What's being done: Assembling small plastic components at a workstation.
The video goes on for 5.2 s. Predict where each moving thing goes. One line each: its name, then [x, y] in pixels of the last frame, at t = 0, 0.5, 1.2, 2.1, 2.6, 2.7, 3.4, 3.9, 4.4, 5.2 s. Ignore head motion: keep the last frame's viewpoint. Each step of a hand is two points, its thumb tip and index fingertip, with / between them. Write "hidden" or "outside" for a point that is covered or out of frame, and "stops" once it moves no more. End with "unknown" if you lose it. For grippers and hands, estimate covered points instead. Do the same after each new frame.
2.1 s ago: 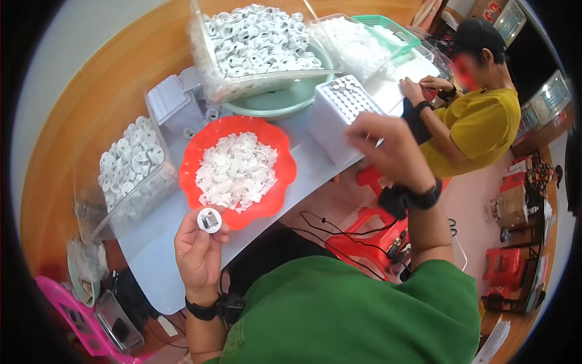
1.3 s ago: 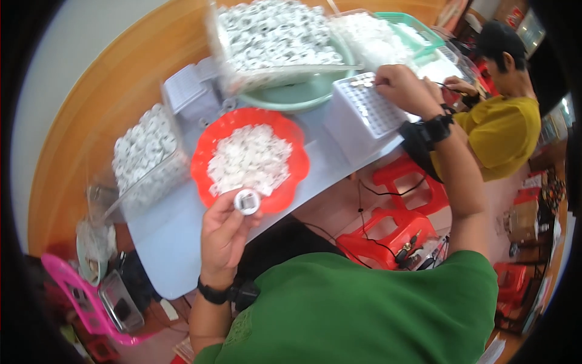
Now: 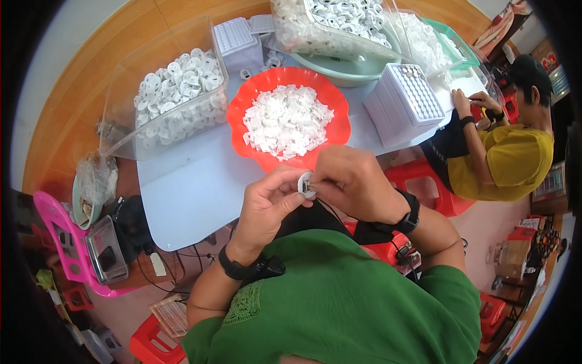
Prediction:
round white plastic light housing: [306, 185] [316, 182] [304, 171] [298, 169] [305, 179] [304, 181] [299, 183] [307, 187] [313, 186] [314, 189]
silver button cell battery: hidden hidden hidden [442, 81] [311, 173] [306, 176] hidden hidden hidden hidden
left hand: [304, 196]/[309, 173] [312, 194]/[319, 172] [295, 174]/[303, 155] [288, 176]/[297, 156] [298, 189]/[304, 169] [298, 190]/[303, 169] [299, 193]/[301, 173] [305, 195]/[309, 174] [310, 198]/[316, 177] [318, 202]/[318, 182]
right hand: [319, 186]/[324, 181] [321, 181]/[327, 173] [426, 73]/[425, 71] [445, 84]/[445, 80] [320, 177]/[325, 172] [318, 179]/[320, 174] [309, 189]/[316, 184] [317, 183]/[323, 174] [317, 189]/[318, 180] [326, 193]/[330, 189]

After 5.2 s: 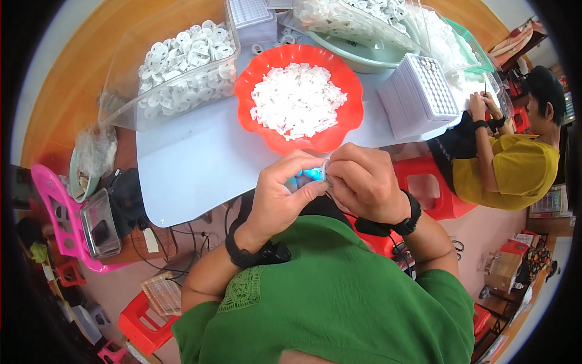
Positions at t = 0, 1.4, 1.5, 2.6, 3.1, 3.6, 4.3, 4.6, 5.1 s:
round white plastic light housing: [322, 172] [272, 157] [275, 157] [299, 161] [298, 164] [302, 160] [300, 170] [299, 165] [302, 164]
small white plastic battery cover: hidden [309, 125] [308, 128] [302, 166] [302, 169] [303, 163] hidden hidden hidden
left hand: [325, 187]/[326, 165] [259, 164]/[269, 149] [262, 165]/[272, 149] [296, 171]/[298, 149] [295, 173]/[299, 150] [296, 168]/[301, 144] [292, 166]/[301, 153] [292, 161]/[300, 149] [297, 166]/[304, 148]
right hand: [334, 178]/[339, 173] [314, 129]/[317, 127] [314, 132]/[317, 129] [314, 163]/[313, 159] [310, 166]/[307, 160] [308, 164]/[317, 156] [308, 168]/[313, 166] stops

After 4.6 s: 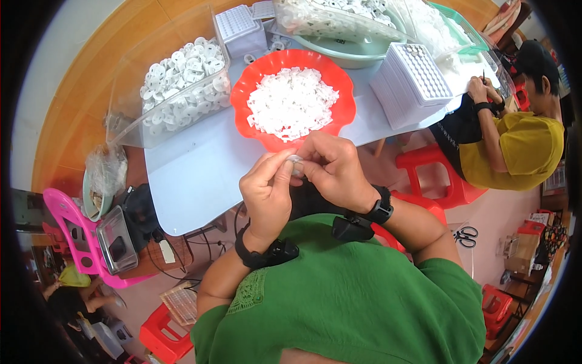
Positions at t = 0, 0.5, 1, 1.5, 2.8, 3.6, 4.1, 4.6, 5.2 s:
round white plastic light housing: [296, 165] [297, 163] [298, 155] [289, 153] hidden hidden hidden hidden hidden
round white plastic light housing: hidden hidden hidden hidden hidden [295, 149] [283, 151] [262, 158] [275, 155]
left hand: [289, 161]/[295, 149] [293, 165]/[298, 148] [293, 156]/[297, 140] [290, 155]/[293, 142] [240, 144]/[250, 137] [283, 154]/[298, 131] [277, 162]/[285, 139] [257, 171]/[263, 150] [263, 155]/[272, 144]
right hand: [302, 161]/[309, 162] [303, 163]/[308, 162] [307, 157]/[306, 152] [304, 159]/[302, 149] outside [343, 160]/[341, 144] [345, 156]/[346, 143] [341, 128]/[343, 119] [433, 63]/[433, 61]

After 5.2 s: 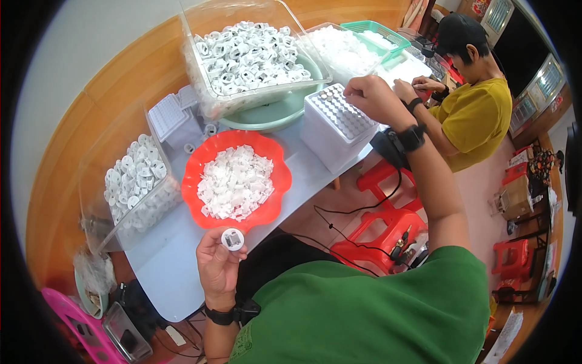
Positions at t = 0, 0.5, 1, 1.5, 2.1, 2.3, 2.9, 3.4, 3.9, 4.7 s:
round white plastic light housing: [233, 239] [242, 233] [252, 229] [261, 239] [267, 241] [257, 238] [255, 231] [262, 232] [265, 245] [274, 242]
silver button cell battery: hidden hidden hidden hidden hidden hidden hidden [282, 222] [268, 244] [276, 242]
left hand: [223, 243]/[227, 230] [233, 238]/[238, 223] [243, 236]/[243, 220] [260, 246]/[256, 230] [268, 248]/[265, 233] [254, 245]/[251, 232] [250, 235]/[249, 224] [256, 240]/[258, 224] [267, 253]/[262, 238] [273, 249]/[271, 235]
right hand: [350, 97]/[350, 95] [336, 94]/[338, 93] [331, 160]/[331, 157] [277, 243]/[276, 239] [273, 238]/[274, 229] [299, 175]/[297, 168] [329, 97]/[335, 95] [298, 222]/[296, 218] [280, 246]/[286, 244] [278, 237]/[287, 227]

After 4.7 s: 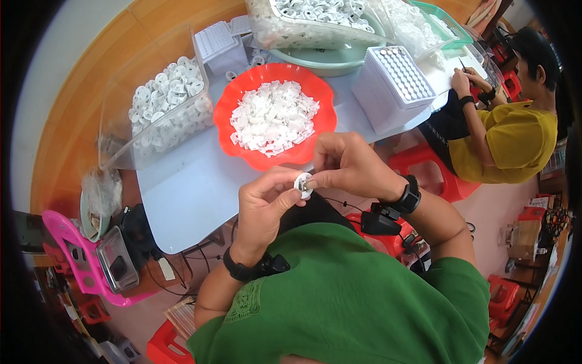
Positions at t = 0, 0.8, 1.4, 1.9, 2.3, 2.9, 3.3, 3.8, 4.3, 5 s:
round white plastic light housing: [304, 185] [255, 183] [241, 181] [240, 180] [244, 180] [256, 179] [270, 179] [277, 180] [277, 179] [284, 179]
small white plastic battery cover: hidden hidden hidden hidden hidden [285, 150] [284, 179] [279, 186] [279, 183] [286, 184]
left hand: [301, 191]/[304, 175] [248, 188]/[254, 172] [226, 186]/[242, 171] [224, 181]/[241, 174] [228, 180]/[246, 174] [241, 184]/[255, 170] [253, 184]/[270, 167] [267, 185]/[279, 165] [267, 183]/[279, 163] [277, 185]/[287, 165]
right hand: [310, 180]/[322, 172] [306, 140]/[309, 136] [297, 139]/[296, 135] [289, 144]/[281, 140] [282, 142]/[281, 139] [285, 151]/[285, 149] [297, 178]/[280, 174] [293, 183]/[281, 177] [293, 180]/[283, 175] [299, 181]/[290, 175]

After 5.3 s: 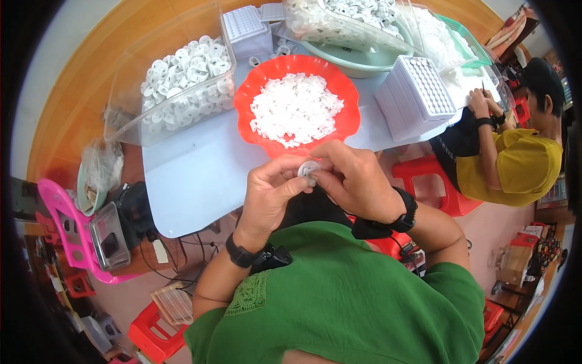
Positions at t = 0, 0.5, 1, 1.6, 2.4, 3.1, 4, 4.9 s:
round white plastic light housing: [308, 172] [305, 176] [313, 161] [324, 170] [314, 174] [308, 176] hidden hidden
left hand: [304, 178]/[310, 161] [303, 179]/[307, 165] [289, 166]/[302, 150] [315, 178]/[318, 159] [319, 189]/[318, 159] [314, 189]/[315, 164] [181, 99]/[172, 76] [239, 143]/[243, 127]
right hand: [319, 173]/[321, 166] [317, 178]/[319, 175] [322, 161]/[319, 160] [336, 166]/[327, 165] [328, 178]/[327, 170] [326, 178]/[324, 172] [387, 3]/[383, 5] outside

